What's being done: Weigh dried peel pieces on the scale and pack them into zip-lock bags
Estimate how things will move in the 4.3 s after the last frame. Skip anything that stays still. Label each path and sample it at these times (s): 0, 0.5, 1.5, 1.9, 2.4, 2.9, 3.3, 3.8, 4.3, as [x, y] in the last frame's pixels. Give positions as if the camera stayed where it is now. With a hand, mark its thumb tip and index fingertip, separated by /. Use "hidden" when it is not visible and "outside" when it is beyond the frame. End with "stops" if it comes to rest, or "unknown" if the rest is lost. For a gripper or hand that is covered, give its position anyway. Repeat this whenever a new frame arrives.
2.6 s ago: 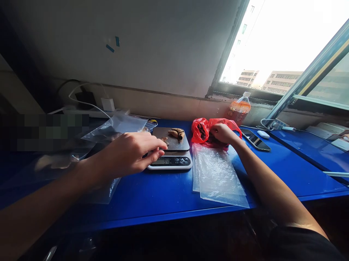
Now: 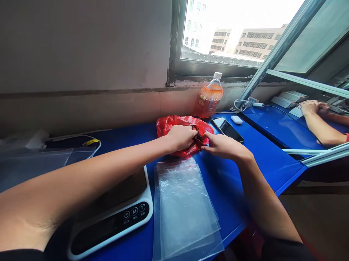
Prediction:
left hand: [192, 141]/[193, 138] [187, 141]/[192, 138] [179, 132]/[182, 134] [176, 130]/[180, 131] [176, 140]/[176, 139] [184, 136]/[183, 139] [185, 134]/[182, 138] [179, 132]/[177, 135] [176, 126]/[177, 127]
right hand: [203, 148]/[204, 143] [201, 132]/[205, 136] [193, 148]/[191, 144] [197, 148]/[205, 154] [192, 151]/[203, 159] [192, 152]/[203, 159] [194, 150]/[198, 150] [194, 151]/[200, 153] [187, 140]/[184, 141]

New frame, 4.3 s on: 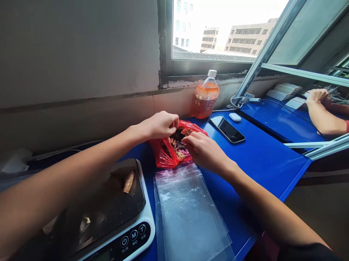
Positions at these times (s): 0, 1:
left hand: [174, 130]/[175, 132] [167, 125]/[167, 123]
right hand: [187, 145]/[184, 146] [178, 154]/[177, 149]

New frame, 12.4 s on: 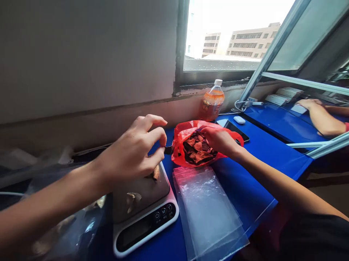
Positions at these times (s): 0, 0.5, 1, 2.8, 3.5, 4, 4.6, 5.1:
clear zip-lock bag: [210, 210] [210, 210] [210, 210] [210, 210] [210, 210] [215, 213] [217, 215] [214, 230]
small dark dried peel piece: [168, 150] [161, 182] hidden [128, 191] stops
left hand: [161, 148]/[160, 150] [158, 190]/[159, 187] [142, 223]/[138, 214] unknown
right hand: [203, 134]/[198, 136] [165, 197]/[163, 197] [142, 224]/[138, 224] [187, 183]/[184, 179] [190, 177]/[186, 174] [189, 185]/[188, 186] [185, 182]/[182, 184] [190, 185]/[185, 187]

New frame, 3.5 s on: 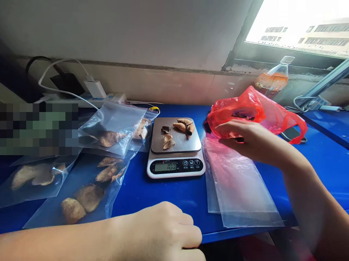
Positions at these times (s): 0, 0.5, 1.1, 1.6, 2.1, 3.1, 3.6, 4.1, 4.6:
clear zip-lock bag: [243, 183] [242, 184] [244, 186] [239, 196] [177, 220] [178, 231] [177, 233] [183, 237] [178, 241]
left hand: [188, 258]/outside [187, 260]/outside outside outside [152, 179]/[164, 165] [158, 186]/[151, 193] [151, 184]/[156, 192] [149, 189]/[153, 196] [149, 190]/[158, 202]
right hand: [224, 139]/[220, 137] [218, 151]/[216, 152] [214, 147]/[211, 147] [221, 148]/[215, 149] [174, 179]/[170, 190] [161, 197]/[159, 191] [164, 190]/[167, 188] [165, 194]/[162, 194] [167, 195]/[167, 201]

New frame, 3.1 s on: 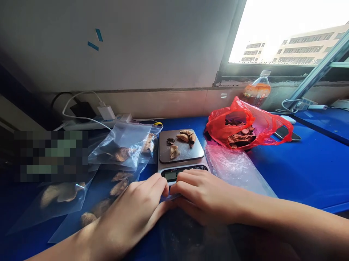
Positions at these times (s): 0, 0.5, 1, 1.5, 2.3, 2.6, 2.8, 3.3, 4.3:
clear zip-lock bag: [194, 233] [193, 237] [199, 239] [195, 237] [191, 240] [181, 227] [202, 217] [194, 233] [199, 239]
large curled dried peel pieces: [186, 136] [186, 136] [186, 136] [186, 136] [186, 136] [186, 136] [186, 136] [190, 139] [181, 179]
left hand: [170, 193]/[164, 200] [164, 192]/[168, 200] [163, 196]/[167, 202] [164, 194]/[173, 204] [158, 221]/[163, 227] [157, 205]/[141, 217] [161, 193]/[155, 201] [167, 199]/[171, 200] [168, 189]/[165, 195]
right hand: [175, 201]/[172, 197] [176, 197]/[179, 195] [177, 200]/[175, 200] [180, 197]/[181, 202] [183, 218]/[176, 220] [184, 190]/[189, 186] [195, 156]/[199, 160] [193, 140]/[197, 143] [192, 175]/[191, 175]

